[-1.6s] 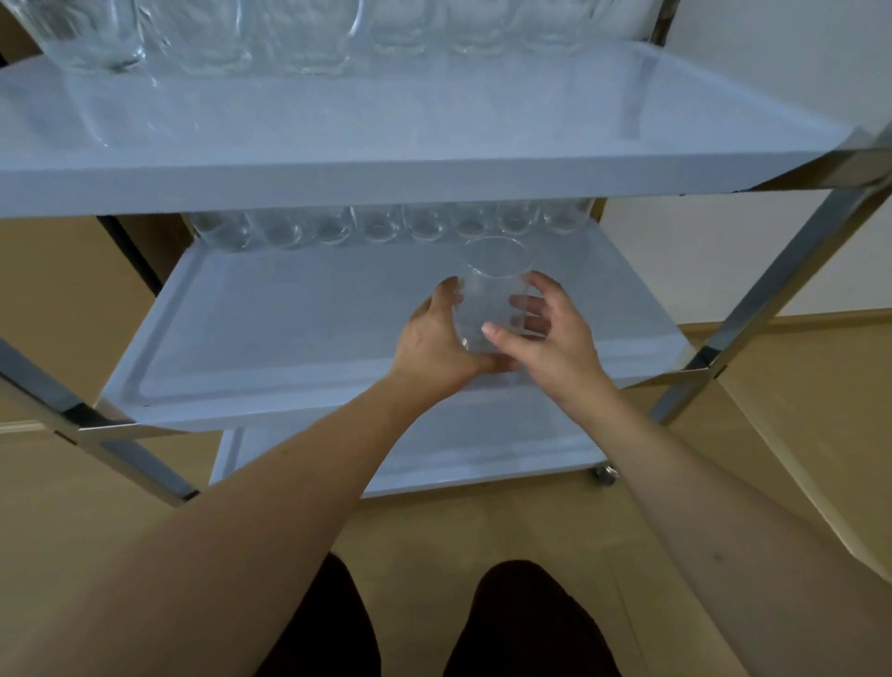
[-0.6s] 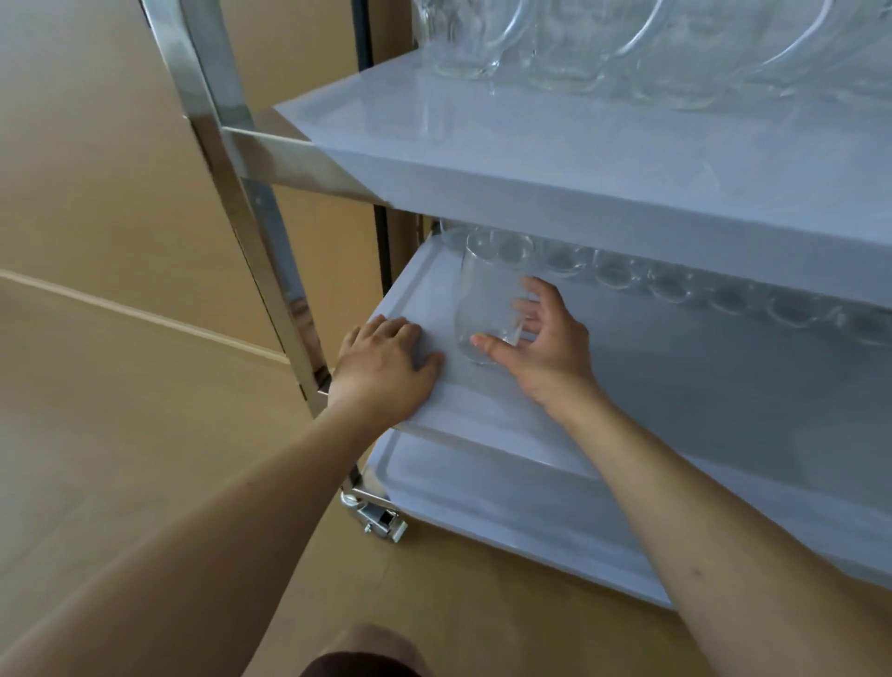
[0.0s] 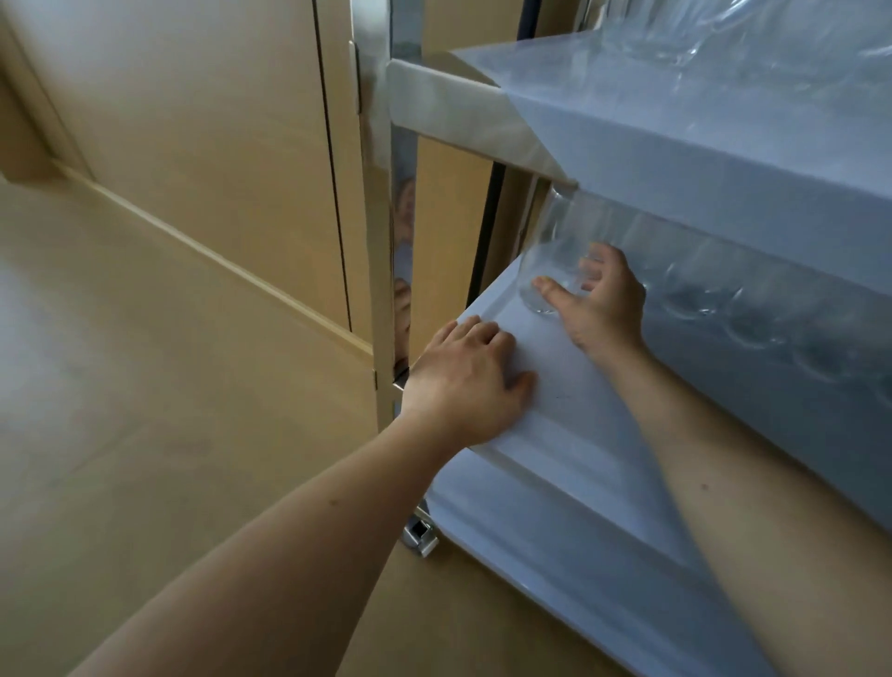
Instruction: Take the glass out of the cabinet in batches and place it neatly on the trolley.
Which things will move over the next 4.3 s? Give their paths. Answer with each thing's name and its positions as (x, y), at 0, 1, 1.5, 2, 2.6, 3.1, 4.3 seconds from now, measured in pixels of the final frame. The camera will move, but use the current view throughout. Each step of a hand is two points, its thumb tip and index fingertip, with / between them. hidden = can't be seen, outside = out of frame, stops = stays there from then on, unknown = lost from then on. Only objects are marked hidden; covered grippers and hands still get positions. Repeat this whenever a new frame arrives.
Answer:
tall clear glass tumbler: (560, 254) (561, 236) hidden hidden hidden hidden hidden
left hand: (529, 364)/(506, 349) (525, 367)/(502, 354) (517, 373)/(493, 374) (499, 523)/(459, 442) unknown
right hand: (535, 276)/(586, 248) (535, 277)/(594, 251) (550, 394)/(590, 370) (653, 570)/(701, 477) unknown

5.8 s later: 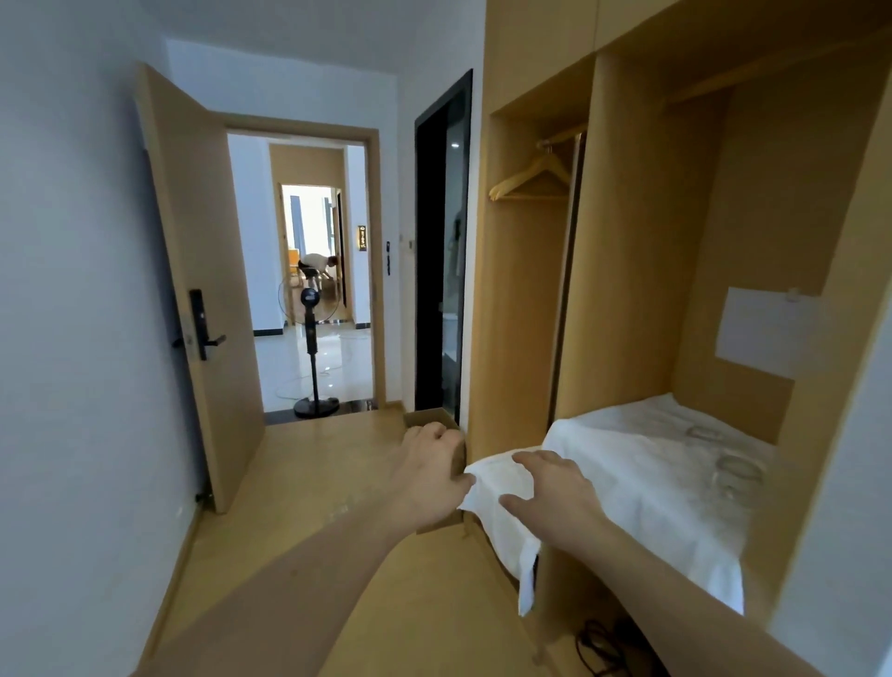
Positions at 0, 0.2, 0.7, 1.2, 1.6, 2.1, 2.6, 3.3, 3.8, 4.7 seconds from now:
tall clear glass tumbler: (701, 449) (701, 449) (701, 449) (701, 449) (701, 449) (701, 449) (715, 454) (712, 456) (676, 442) (679, 370)
dimpled glass mug with red sticker: (736, 483) (736, 483) (736, 483) (736, 483) (736, 483) (732, 485) (729, 486) (729, 492) (715, 482) (703, 408)
left hand: (475, 470)/(461, 433) (502, 443)/(487, 413) (564, 397)/(556, 373) (586, 388)/(583, 373) (607, 396)/(612, 380) (674, 424)/(688, 405) (693, 460)/(734, 443) (691, 462)/(732, 449) (671, 456)/(689, 430) (665, 385)/(696, 371)
right hand: (500, 489)/(511, 453) (519, 456)/(532, 428) (576, 413)/(585, 395) (594, 406)/(610, 395) (615, 414)/(639, 408) (681, 438)/(713, 441) (709, 481)/(743, 457) (717, 495)/(740, 464) (699, 484)/(733, 457) (663, 387)/(712, 416)

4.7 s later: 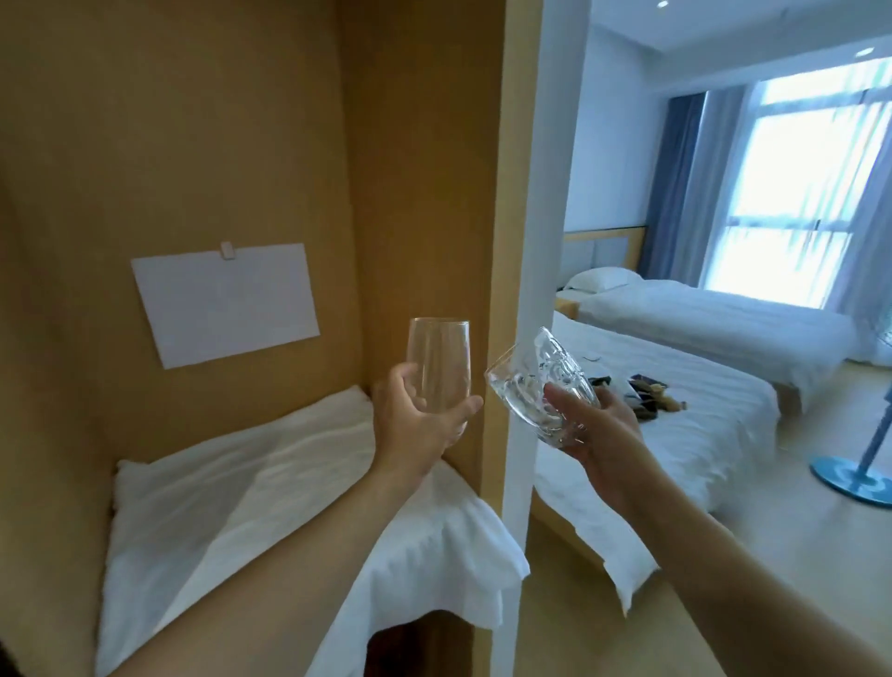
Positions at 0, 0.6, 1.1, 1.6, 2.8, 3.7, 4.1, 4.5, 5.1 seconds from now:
tall clear glass tumbler: (439, 374) (832, 402) outside outside outside outside outside outside outside
dimpled glass mug with red sticker: (544, 387) outside outside outside outside outside outside outside outside
left hand: (481, 399)/(422, 366) (884, 434)/(798, 385) outside outside outside outside outside outside outside
right hand: (545, 394)/(557, 386) outside outside outside outside outside outside outside outside

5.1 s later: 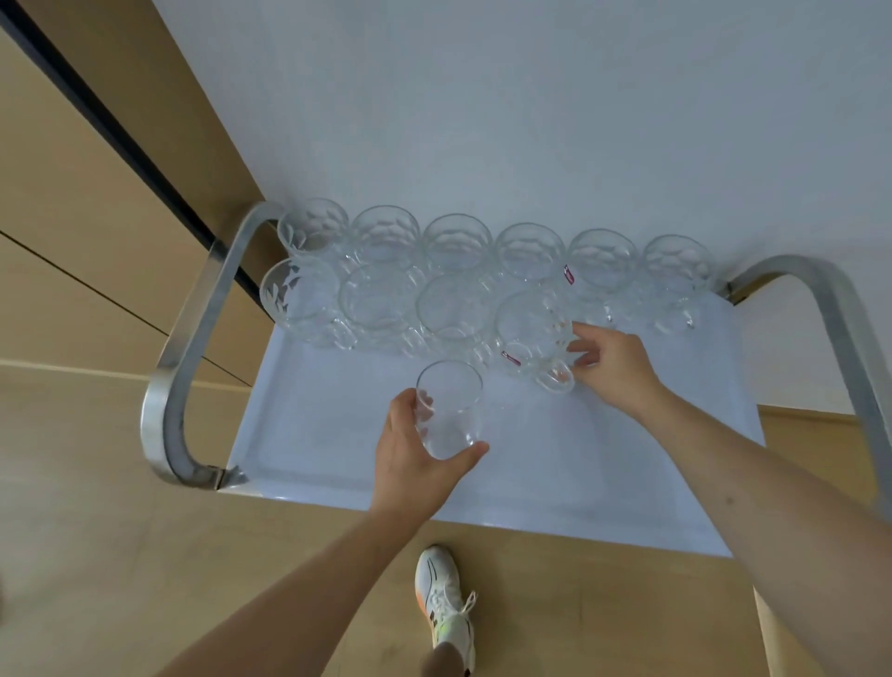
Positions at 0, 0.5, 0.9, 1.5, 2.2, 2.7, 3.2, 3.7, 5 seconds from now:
tall clear glass tumbler: (450, 408) (470, 525) (433, 653) (396, 519) (461, 454) (448, 428) (395, 384) (388, 366) hidden
dimpled glass mug with red sticker: (532, 332) (512, 343) stops
left hand: (485, 449)/(429, 402) (514, 579)/(446, 513) outside/(410, 651) (425, 548)/(382, 513) (480, 479)/(444, 442) (398, 469)/(378, 428) (391, 460)/(380, 430) (390, 459)/(378, 431) outside
right hand: (561, 375)/(557, 332) (584, 529)/(602, 467) (505, 669)/(521, 582) (452, 544)/(467, 496) (460, 496)/(489, 450) (440, 460)/(466, 425) (391, 409)/(415, 378) (382, 392)/(410, 360) outside

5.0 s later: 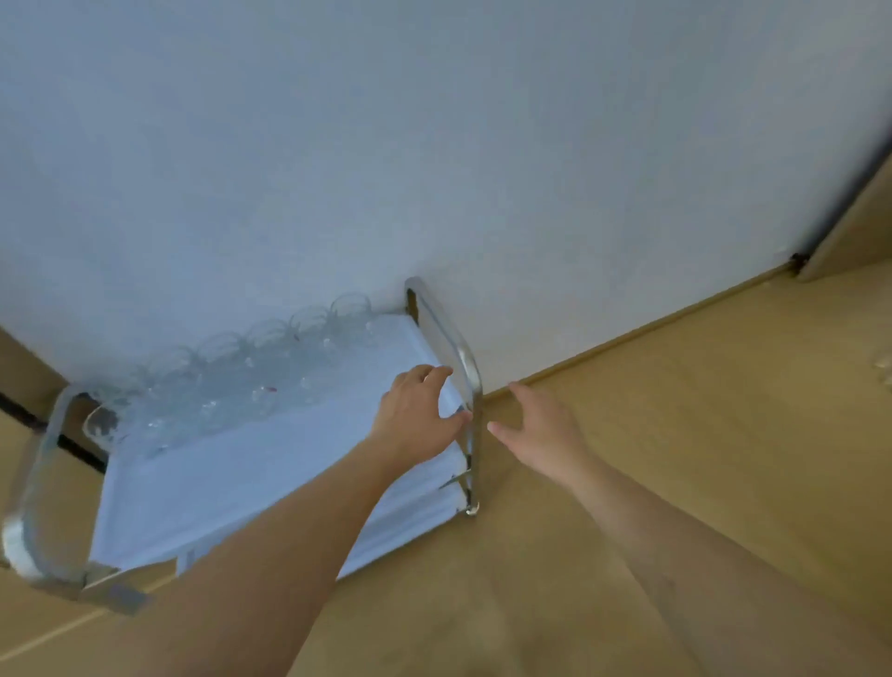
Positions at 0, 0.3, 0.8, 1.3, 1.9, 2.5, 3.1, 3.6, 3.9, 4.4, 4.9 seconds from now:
left hand: (468, 408)/(447, 365) (658, 354)/(649, 303) (805, 305)/(817, 255) (860, 306)/(871, 271) outside outside outside outside outside outside outside
right hand: (490, 422)/(510, 382) (668, 374)/(706, 333) (827, 340)/outside (885, 341)/outside outside outside outside outside outside outside outside

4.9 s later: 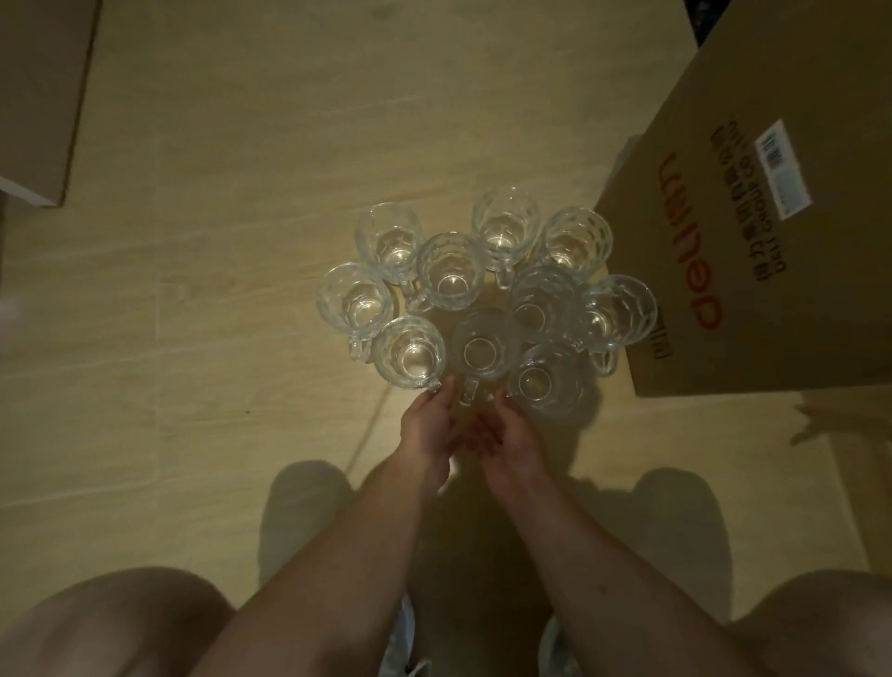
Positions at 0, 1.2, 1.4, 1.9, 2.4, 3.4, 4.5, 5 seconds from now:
dimpled glass mug: (410, 352) outside hidden hidden hidden hidden hidden hidden
dimpled glass mug: (546, 381) outside hidden hidden hidden hidden hidden hidden

